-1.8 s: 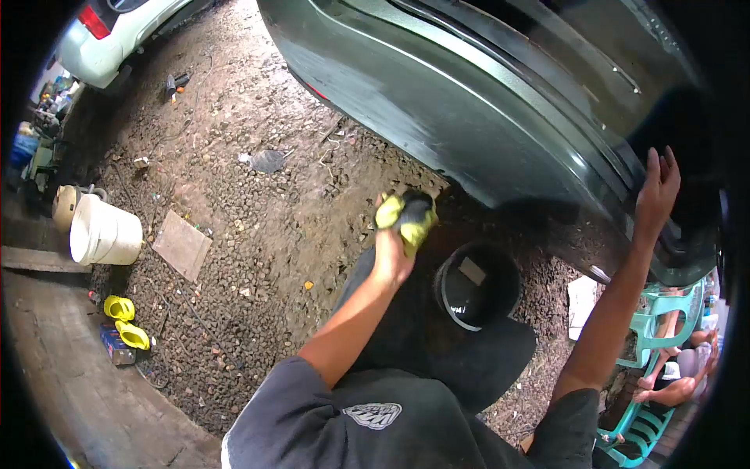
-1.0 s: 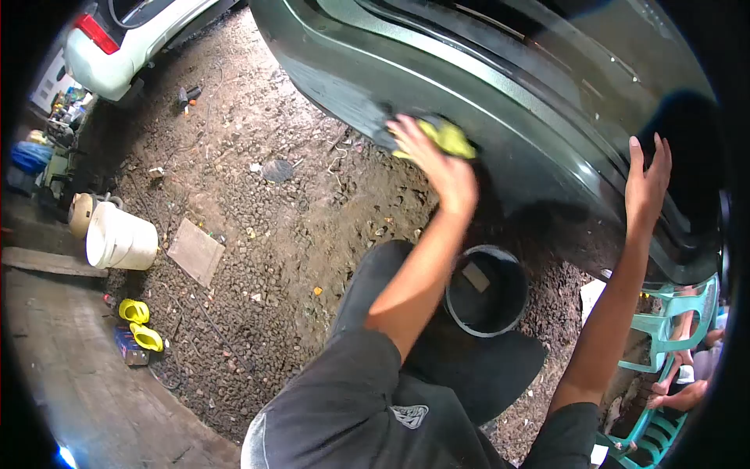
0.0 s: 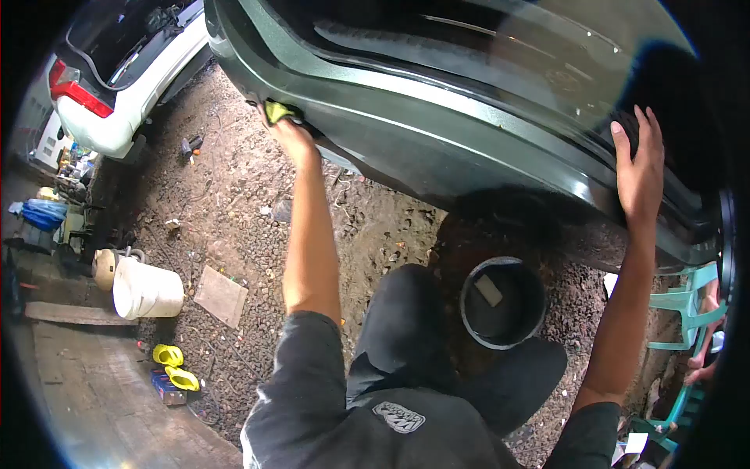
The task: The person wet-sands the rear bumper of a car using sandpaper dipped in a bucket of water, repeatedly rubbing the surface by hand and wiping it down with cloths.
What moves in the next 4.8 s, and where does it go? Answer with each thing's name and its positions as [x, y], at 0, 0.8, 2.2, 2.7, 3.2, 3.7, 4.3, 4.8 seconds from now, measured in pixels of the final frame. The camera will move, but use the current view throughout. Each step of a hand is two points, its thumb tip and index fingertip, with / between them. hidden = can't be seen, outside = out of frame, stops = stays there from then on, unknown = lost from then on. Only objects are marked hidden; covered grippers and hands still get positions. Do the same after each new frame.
yellow and grey cloth: [279, 113] [380, 160] [449, 203] [341, 165] [552, 298] [565, 289] [650, 264] [619, 260]
left hand: [274, 113]/[265, 103] [387, 156]/[340, 142] [458, 220]/[415, 182] [334, 157]/[346, 148] [555, 280]/[561, 277] [673, 146]/[662, 104] [535, 60]/[532, 36] [532, 62]/[530, 37]
right hand: [619, 125]/[642, 108] [623, 133]/[641, 115] [621, 132]/[637, 114] [619, 129]/[645, 109] [624, 298]/[643, 288] [566, 283]/[569, 271] [657, 244]/[666, 249] [625, 258]/[633, 255]

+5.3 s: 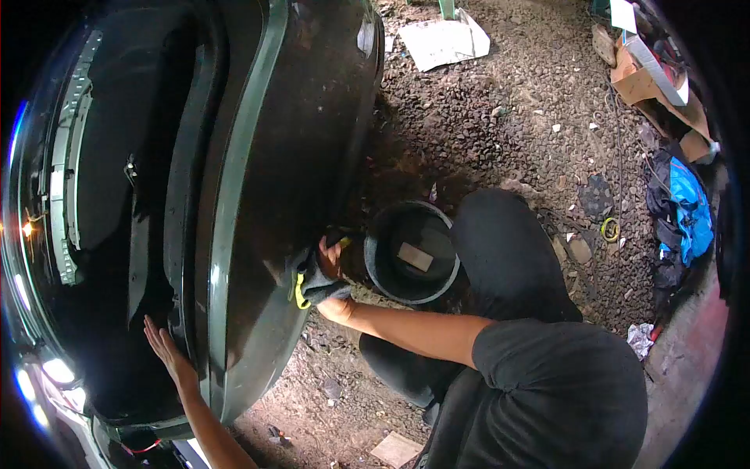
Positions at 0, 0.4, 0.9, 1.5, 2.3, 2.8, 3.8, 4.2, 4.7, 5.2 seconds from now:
yellow and grey cloth: [314, 277] [380, 60] [332, 235] [370, 152] [364, 190] [369, 168] [376, 149] [375, 150] [378, 211] [334, 309]
right hand: [293, 249]/[291, 234] [362, 83]/[362, 74] [326, 249]/[328, 242] [381, 157]/[375, 109] [359, 182]/[364, 131] [367, 152]/[366, 106] [381, 135]/[372, 115] [380, 137]/[371, 121] [368, 187]/[360, 180] [306, 290]/[297, 284]

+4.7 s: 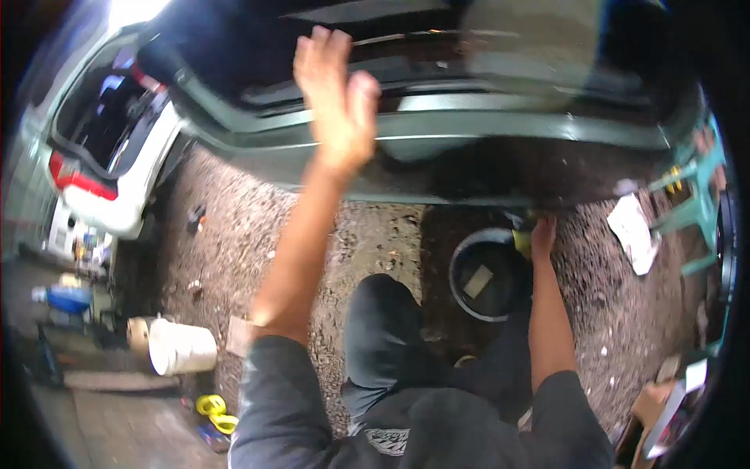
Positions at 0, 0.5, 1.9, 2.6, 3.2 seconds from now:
yellow and grey cloth: [523, 233] [500, 237] [394, 67] stops
left hand: [375, 84]/[346, 42] [307, 238]/[296, 229] [253, 172]/[249, 178] [238, 171]/[239, 168] [237, 166]/[237, 171]
right hand: [541, 219]/[543, 210] [523, 210]/[515, 197] [396, 31]/[386, 27] [401, 31]/[390, 26] [402, 29]/[390, 24]

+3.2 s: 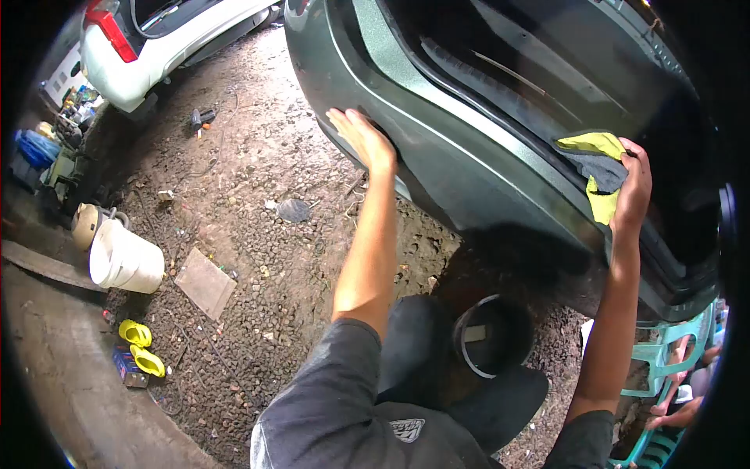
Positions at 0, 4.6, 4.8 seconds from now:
yellow and grey cloth: [598, 169] hidden [645, 254]

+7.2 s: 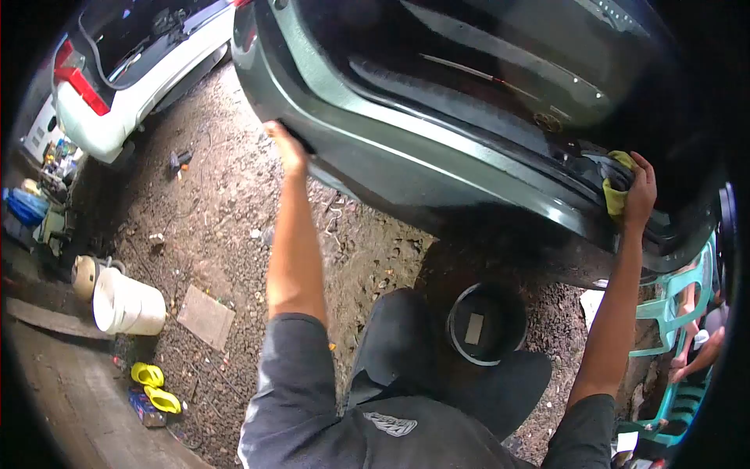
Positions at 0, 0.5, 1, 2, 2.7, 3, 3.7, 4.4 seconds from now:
black sandpaper: [294, 138] [301, 141] [328, 151] [365, 166] [321, 148] [390, 183] [372, 178] [348, 175]
left hand: [276, 123]/[278, 119] [286, 129]/[284, 123] [312, 138]/[294, 133] [361, 160]/[326, 148] [319, 139]/[294, 137] [386, 171]/[348, 164] [375, 172]/[342, 170] [355, 173]/[333, 173]

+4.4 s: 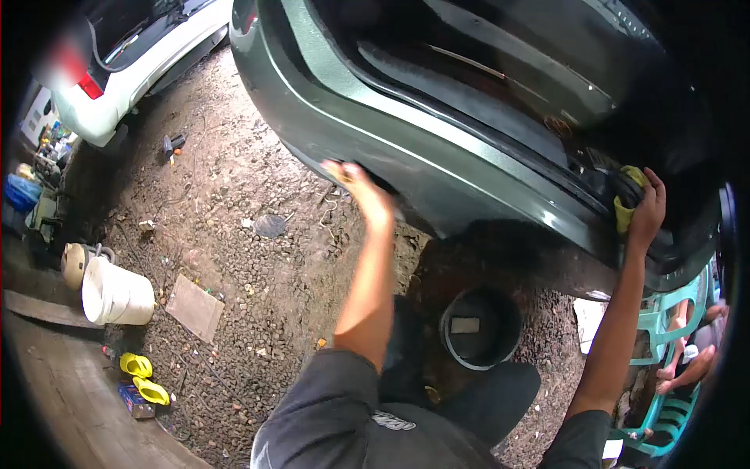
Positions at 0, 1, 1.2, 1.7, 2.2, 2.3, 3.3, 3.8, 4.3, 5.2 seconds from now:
black sandpaper: [349, 171] [279, 119] [322, 145] [343, 146] [321, 145] [278, 124] [271, 128] [313, 147] [351, 160] [370, 164]
left hand: [357, 170]/[332, 167] [264, 110]/[268, 107] [315, 131]/[285, 125] [342, 137]/[303, 126] [316, 136]/[289, 129] [265, 116]/[271, 109] [257, 117]/[269, 112] [310, 139]/[292, 136] [350, 152]/[317, 142] [374, 158]/[332, 149]

